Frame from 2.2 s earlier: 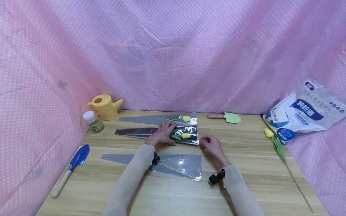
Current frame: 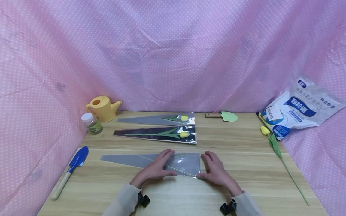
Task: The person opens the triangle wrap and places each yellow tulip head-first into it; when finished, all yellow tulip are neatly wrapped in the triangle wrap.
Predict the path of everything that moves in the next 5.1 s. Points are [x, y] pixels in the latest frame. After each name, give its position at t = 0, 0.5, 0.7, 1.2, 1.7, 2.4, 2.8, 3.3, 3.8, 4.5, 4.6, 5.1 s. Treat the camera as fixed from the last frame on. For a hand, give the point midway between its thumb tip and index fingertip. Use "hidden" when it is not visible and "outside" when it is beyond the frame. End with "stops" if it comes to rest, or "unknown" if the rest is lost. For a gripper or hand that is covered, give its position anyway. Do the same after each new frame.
left hand: [175, 164] [175, 170] stops
right hand: [198, 167] [198, 165] [197, 165] [196, 166] [197, 166] [192, 160] [194, 154] [196, 149] [194, 145] [193, 146] [193, 146] [189, 148]

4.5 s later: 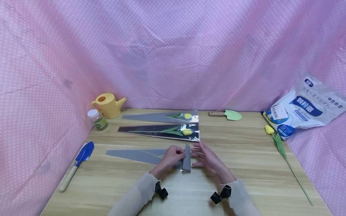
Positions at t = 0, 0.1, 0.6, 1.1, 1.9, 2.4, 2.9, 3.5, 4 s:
right hand: [196, 144] [196, 144] [193, 146] [189, 147] [196, 154] [197, 156] [197, 156] [219, 144] [261, 141]

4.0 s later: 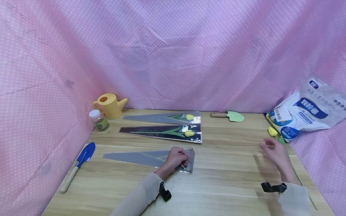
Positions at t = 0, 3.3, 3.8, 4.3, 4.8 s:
yellow tulip with green stem: [289, 158] [261, 144] [258, 144] [255, 143] [252, 142]
right hand: [264, 143] [259, 152] unknown

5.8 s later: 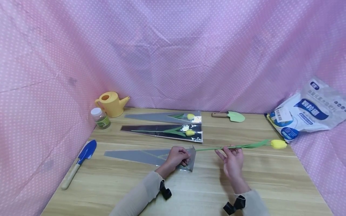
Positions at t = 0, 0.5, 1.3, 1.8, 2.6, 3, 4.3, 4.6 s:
yellow tulip with green stem: [242, 146] [240, 147] [236, 146] [227, 145] [218, 146] [213, 147] [206, 149] [208, 148]
left hand: [190, 158] [189, 157] [190, 151] [196, 150] stops
right hand: [227, 148] [225, 148] [223, 146] [219, 145] [217, 145] [212, 146] [216, 146] [218, 145]

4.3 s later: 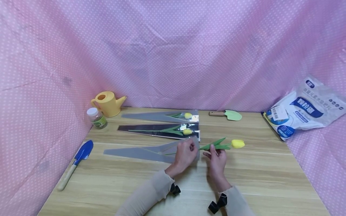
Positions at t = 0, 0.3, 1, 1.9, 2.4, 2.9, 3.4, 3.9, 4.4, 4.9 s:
gray translucent triangle wrap: [158, 153] [159, 153] [160, 153] [159, 152] [158, 153] [157, 153] [158, 152] [160, 153] [163, 152] [168, 149]
yellow tulip with green stem: [203, 148] [205, 147] [198, 149] [196, 147] [195, 147] [193, 148] [193, 148] [190, 149] [192, 148] [195, 147]
left hand: [195, 150] [195, 149] [197, 150] [195, 149] [195, 149] [196, 149] [197, 149] [199, 151] [193, 142] [181, 149]
right hand: [213, 145] [215, 144] [206, 146] [211, 146] [209, 146] [205, 146] [208, 146] [204, 148] [207, 146] [211, 146]

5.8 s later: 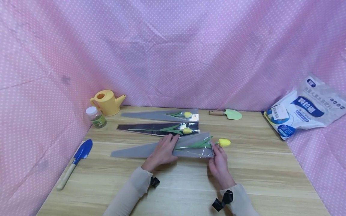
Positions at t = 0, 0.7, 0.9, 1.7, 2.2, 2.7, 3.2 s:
yellow tulip with green stem: [195, 146] [191, 144] [190, 145] [184, 146] [177, 147] [172, 149] [166, 148]
right hand: [212, 145] [221, 139] [221, 139] [215, 141] [210, 142] [206, 144] [203, 152]

